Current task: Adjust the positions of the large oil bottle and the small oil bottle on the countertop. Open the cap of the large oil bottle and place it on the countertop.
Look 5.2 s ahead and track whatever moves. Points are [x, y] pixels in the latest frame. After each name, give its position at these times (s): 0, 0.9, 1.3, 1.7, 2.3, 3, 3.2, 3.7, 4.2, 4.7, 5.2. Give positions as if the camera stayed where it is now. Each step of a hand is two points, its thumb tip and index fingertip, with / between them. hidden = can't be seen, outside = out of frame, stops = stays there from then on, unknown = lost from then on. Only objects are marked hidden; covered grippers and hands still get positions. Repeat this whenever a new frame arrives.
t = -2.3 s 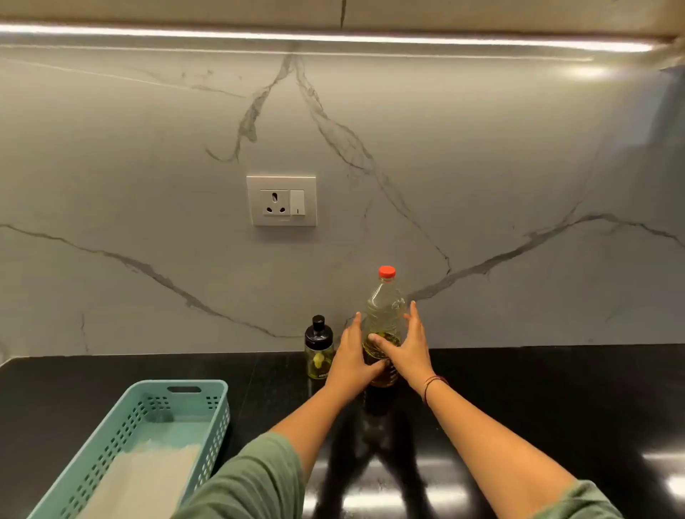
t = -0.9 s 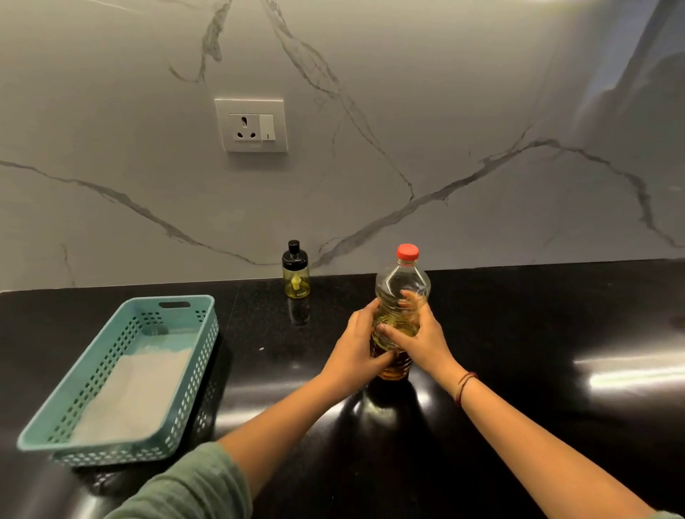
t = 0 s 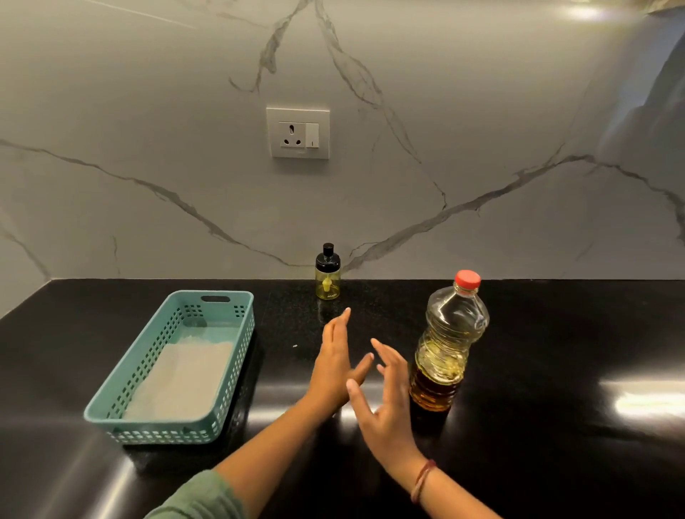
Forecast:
red bottle cap: [467, 279] [467, 279] [467, 279] [467, 279] [467, 279] [467, 279] [467, 279] [470, 271] [468, 275] [470, 277] [511, 328]
small glass oil bottle: [327, 282] [330, 273] [327, 280] [325, 313] [335, 371] [341, 376] stops
black pump head with yellow stem: [327, 256] [329, 255] [327, 262] [326, 291] [336, 341] [341, 346] stops
left hand: [373, 353]/[347, 305] [327, 263]/[316, 247] [326, 275]/[324, 265] [328, 305]/[324, 289] [340, 365]/[332, 340] [358, 374]/[323, 314] [406, 343]/[364, 275] [481, 305]/[458, 290] [488, 307]/[459, 289] [486, 307]/[460, 290] [478, 311]/[459, 289]
right hand: [352, 379]/[374, 337] [318, 265]/[345, 252] [314, 274]/[330, 260] [312, 302]/[330, 283] [323, 358]/[339, 329] [337, 356]/[351, 311] [404, 305]/[407, 276] [450, 280]/[461, 274] [448, 281]/[460, 275] [454, 286]/[452, 277] [498, 340]/[501, 319]

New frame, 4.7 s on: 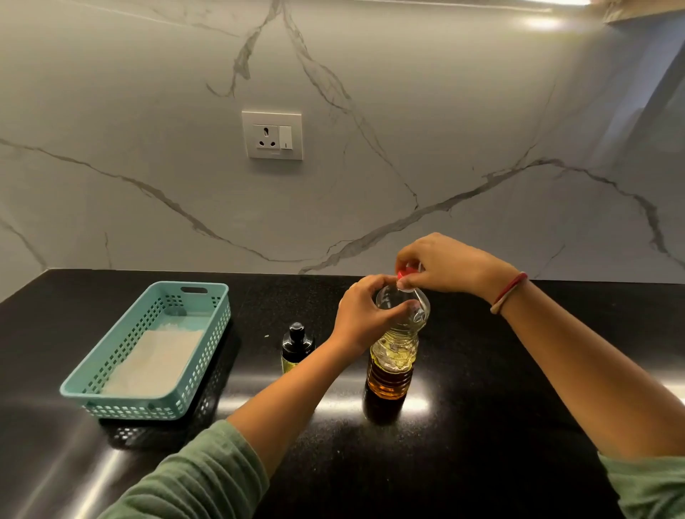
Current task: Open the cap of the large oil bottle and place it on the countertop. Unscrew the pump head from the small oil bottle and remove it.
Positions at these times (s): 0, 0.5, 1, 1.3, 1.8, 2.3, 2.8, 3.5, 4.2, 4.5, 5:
red bottle cap: [407, 273] [450, 322] [440, 391] stops
black pump head with yellow stem: [296, 336] [296, 336] [296, 336] [296, 336] [296, 336] [293, 338] [291, 337] [293, 341] [294, 337] [293, 337] [311, 321]
left hand: [420, 301]/[405, 286] [416, 304]/[403, 285] [415, 303]/[401, 284] [416, 303]/[401, 284] [315, 314]/[320, 288] [317, 351]/[298, 331] stops
right hand: [394, 281]/[396, 273] [441, 333]/[446, 313] [435, 400]/[439, 387] [436, 403]/[445, 378] [360, 414]/[359, 412] [282, 324]/[296, 316] [294, 328]/[286, 320] [283, 328]/[296, 322] [292, 335]/[284, 319] [285, 335]/[295, 325] [301, 312]/[315, 314]

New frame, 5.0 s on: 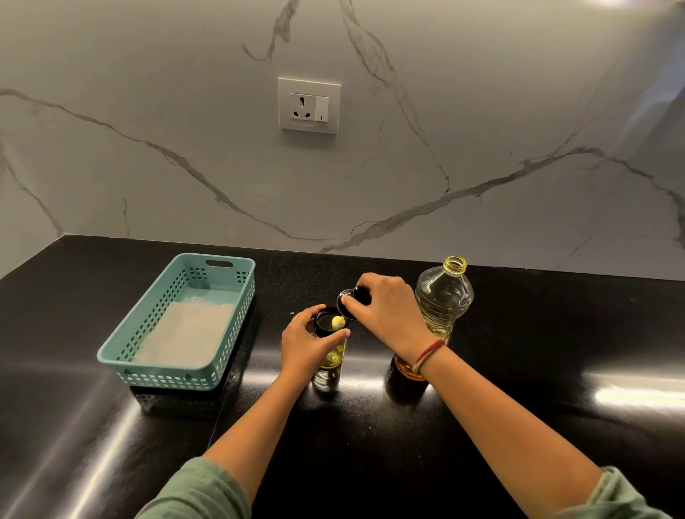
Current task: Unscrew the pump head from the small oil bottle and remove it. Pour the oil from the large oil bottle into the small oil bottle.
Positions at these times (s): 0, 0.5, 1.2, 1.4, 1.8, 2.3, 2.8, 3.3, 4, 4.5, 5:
large clear plastic oil bottle: [439, 310] [439, 310] [439, 310] [439, 310] [439, 310] [439, 310] [439, 310] [439, 310] [429, 320] [407, 296] [400, 311]
black pump head with yellow stem: [353, 301] [366, 301] [383, 339] [402, 356] [508, 399] [521, 386] [520, 388] [516, 386] [509, 382] [509, 382] hidden
right hand: [344, 291]/[357, 293] [358, 293]/[369, 295] [387, 349]/[390, 339] [405, 367]/[408, 353] [524, 399]/[512, 396] [536, 381]/[521, 379] [536, 376]/[521, 387] [477, 360]/[488, 332] [414, 323]/[435, 293] [386, 300]/[405, 271] [382, 330]/[385, 289]

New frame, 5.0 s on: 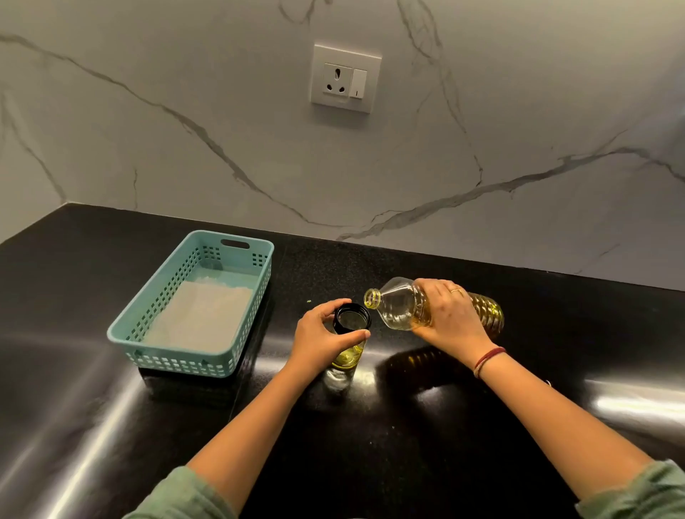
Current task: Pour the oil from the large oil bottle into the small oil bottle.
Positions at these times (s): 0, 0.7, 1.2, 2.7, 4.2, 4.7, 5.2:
large clear plastic oil bottle: [433, 307] [444, 300] [442, 296] [446, 288] [438, 303] [434, 316] [439, 319]
right hand: [409, 325]/[415, 282] [425, 320]/[418, 280] [421, 319]/[416, 277] [428, 311]/[419, 271] [413, 322]/[411, 282] [404, 332]/[408, 289] [409, 334]/[412, 290]

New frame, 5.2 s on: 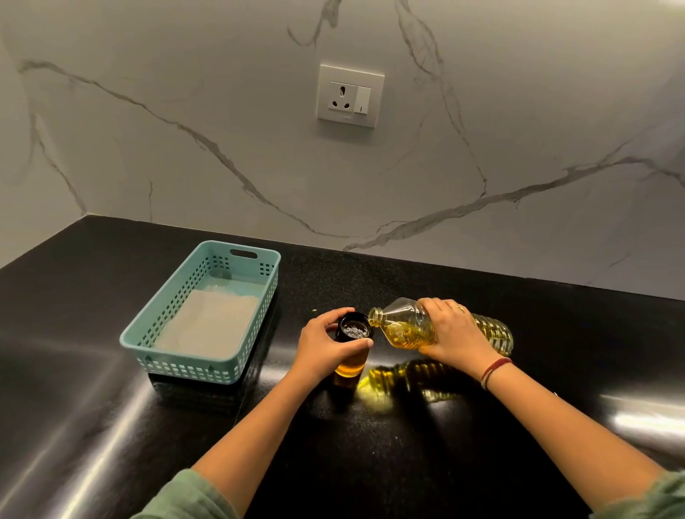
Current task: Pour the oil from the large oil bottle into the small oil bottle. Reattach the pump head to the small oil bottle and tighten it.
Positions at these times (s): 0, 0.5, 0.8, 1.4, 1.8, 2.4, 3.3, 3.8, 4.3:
large clear plastic oil bottle: [441, 329] [443, 334] [464, 313] [498, 308] [503, 313] [506, 308] stops
black pump head with yellow stem: hidden hidden [541, 404] [541, 404] [541, 404] [541, 404] [503, 375] [404, 297] [355, 318]
left hand: [370, 343]/[355, 310] [370, 343]/[355, 310] [371, 343]/[356, 309] [368, 356]/[349, 312] [375, 355]/[352, 308] [387, 335]/[359, 286] [384, 356]/[358, 307] [371, 351]/[345, 309] [369, 356]/[355, 323]
right hand: [412, 343]/[416, 299] [417, 350]/[418, 307] [439, 315]/[452, 279] [475, 301]/[497, 281] [482, 307]/[502, 286] [542, 435]/[547, 387] [484, 398]/[486, 357] [391, 320]/[392, 278] [351, 335]/[344, 303]

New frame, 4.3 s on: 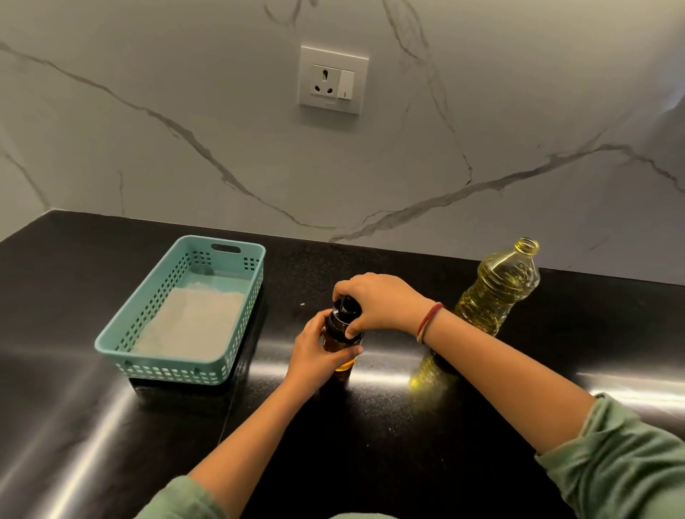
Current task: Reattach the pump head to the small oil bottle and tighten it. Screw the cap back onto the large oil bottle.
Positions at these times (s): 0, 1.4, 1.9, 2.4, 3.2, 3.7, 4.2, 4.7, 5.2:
red bottle cap: [489, 381] [489, 381] [489, 381] [489, 381] [489, 381] [489, 381] [503, 361] [570, 219] [538, 228]
small glass oil bottle: [341, 347] [341, 349] [342, 349] [341, 349] [342, 349] [363, 344] stops
left hand: [361, 349]/[345, 317] [361, 353]/[343, 316] [360, 354]/[343, 321] [357, 356]/[344, 322] [359, 358]/[326, 305] [409, 348]/[378, 306] [450, 337]/[428, 296] [548, 288]/[496, 236] [543, 278]/[501, 247]
right hand: [342, 330]/[334, 297] [337, 307]/[348, 303] [342, 311]/[341, 300] [337, 308]/[332, 301] [361, 304]/[373, 266] [483, 386]/[482, 359] [498, 370]/[490, 351] [563, 233]/[553, 211] [535, 229]/[533, 217]

